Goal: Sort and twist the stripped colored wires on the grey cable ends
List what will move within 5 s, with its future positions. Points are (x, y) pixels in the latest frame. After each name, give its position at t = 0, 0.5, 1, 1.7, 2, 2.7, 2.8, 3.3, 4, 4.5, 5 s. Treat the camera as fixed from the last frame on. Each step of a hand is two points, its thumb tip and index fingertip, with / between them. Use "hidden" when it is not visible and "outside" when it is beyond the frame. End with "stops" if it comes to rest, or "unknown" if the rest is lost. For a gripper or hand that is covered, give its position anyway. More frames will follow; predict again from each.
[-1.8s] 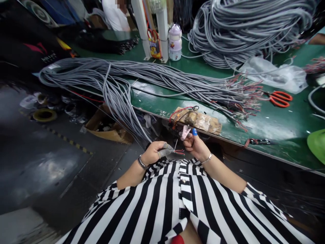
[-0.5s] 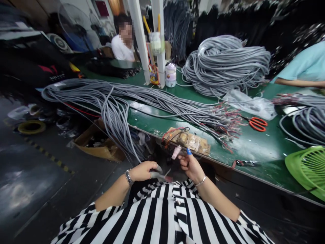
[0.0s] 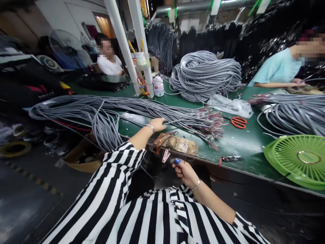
grey cable with stripped colored wires: hidden (162, 124) (148, 171) (151, 178) (156, 175) (145, 183) (146, 184) (151, 191) (157, 185) (156, 167) (157, 174)
left hand: (167, 127)/(166, 124) (165, 121)/(161, 122) (138, 175)/(136, 177) (146, 183)/(147, 181) (156, 179)/(156, 179) (146, 187)/(146, 186) (145, 189)/(146, 187) (147, 194)/(151, 193) (156, 188)/(156, 188) (153, 171)/(156, 168) (158, 175)/(159, 174)
right hand: (175, 159)/(173, 163) (164, 167)/(166, 171) (163, 169)/(164, 173) (163, 167)/(167, 166) (162, 169)/(166, 168) (155, 183)/(152, 170) (152, 185)/(148, 175) (162, 179)/(165, 181) (162, 169)/(171, 174) (168, 155)/(167, 163) (162, 167)/(167, 174)

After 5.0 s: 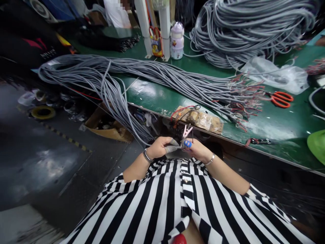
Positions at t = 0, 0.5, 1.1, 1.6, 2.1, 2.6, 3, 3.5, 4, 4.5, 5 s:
grey cable with stripped colored wires: (177, 147) (172, 152) (174, 151) (176, 157) (174, 156) (177, 157) (179, 138) (181, 139) (180, 143) (175, 151) (172, 120)
left hand: (178, 149)/(178, 147) (171, 154)/(172, 153) (173, 155)/(173, 152) (175, 157)/(175, 157) (173, 158)/(173, 158) (175, 157)/(178, 155) (180, 140)/(181, 139) (182, 141)/(181, 141) (181, 144)/(181, 144) (174, 152)/(175, 152) (175, 120)/(177, 118)
right hand: (184, 142)/(187, 148) (192, 143)/(192, 154) (185, 154)/(178, 154) (189, 146)/(182, 143) (183, 156)/(176, 151) (190, 136)/(194, 144) (192, 124)/(186, 133) (192, 122)/(188, 132) (194, 125)/(188, 135) (192, 129)/(187, 138) (191, 134)/(189, 143)

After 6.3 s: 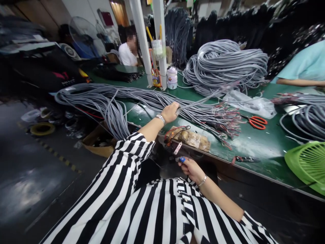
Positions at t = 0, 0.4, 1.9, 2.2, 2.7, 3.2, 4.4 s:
grey cable with stripped colored wires: (180, 110) (180, 101) (162, 167) (148, 154) (157, 165) (164, 173) (171, 155)
left hand: (178, 111)/(179, 108) (181, 100)/(182, 100) (165, 168)/(163, 173) (150, 155)/(153, 160) (158, 167)/(159, 173) (163, 173)/(165, 175) (172, 158)/(174, 156)
right hand: (179, 158)/(180, 162) (179, 159)/(180, 163) (168, 166)/(168, 169) (172, 162)/(173, 167) (160, 165)/(158, 166) unknown

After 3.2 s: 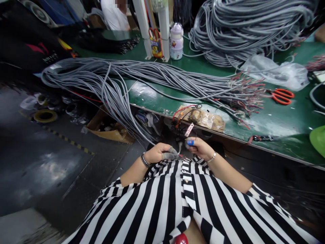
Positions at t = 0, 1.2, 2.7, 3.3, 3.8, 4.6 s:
grey cable with stripped colored wires: (176, 155) (182, 137) (183, 137) (180, 146) (179, 119) hidden
left hand: (175, 156)/(176, 157) (184, 140)/(184, 138) (182, 140)/(183, 137) (181, 148)/(182, 147) (182, 119)/(184, 116) (208, 153)/(204, 150)

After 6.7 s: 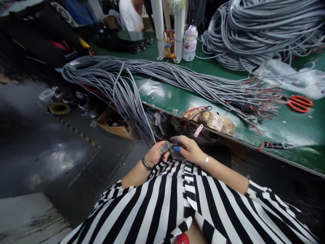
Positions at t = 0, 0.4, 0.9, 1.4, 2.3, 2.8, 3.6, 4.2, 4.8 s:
grey cable with stripped colored wires: (169, 145) (179, 155) (186, 138) (192, 138) (190, 143) (190, 143) (190, 146) (185, 153) (188, 160)
left hand: (169, 145)/(170, 151) (178, 158)/(177, 159) (188, 141)/(186, 141) (195, 141)/(191, 141) (193, 144)/(189, 145) (192, 144)/(189, 145) (192, 148)/(189, 149) (186, 155)/(184, 155) (187, 158)/(186, 158)
right hand: (175, 149)/(173, 141) (186, 144)/(191, 150) (201, 124)/(200, 134) (205, 122)/(200, 133) (211, 125)/(203, 134) (206, 133)/(203, 139) (216, 109)/(212, 105) (207, 137)/(207, 141) (200, 137)/(202, 144)

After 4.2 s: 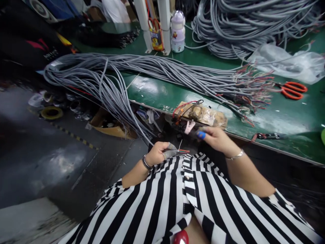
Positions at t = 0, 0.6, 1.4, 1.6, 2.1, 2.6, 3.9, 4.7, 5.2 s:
grey cable with stripped colored wires: (176, 151) (178, 158) (182, 137) (184, 136) (178, 148) (168, 139) (168, 72) (140, 62) hidden
left hand: (177, 154)/(176, 153) (177, 157)/(178, 157) (183, 138)/(181, 139) (186, 138)/(182, 139) (179, 149)/(178, 149) (170, 140)/(172, 136) (170, 78)/(170, 73) (142, 64)/(139, 61) (198, 71)/(197, 72)
right hand: (197, 133)/(198, 137) (191, 134)/(194, 140) (193, 120)/(189, 130) (192, 120)/(188, 129) (199, 121)/(191, 130) (192, 132)/(192, 139) (228, 116)/(223, 115) (225, 113)/(219, 112) (224, 119)/(223, 116)

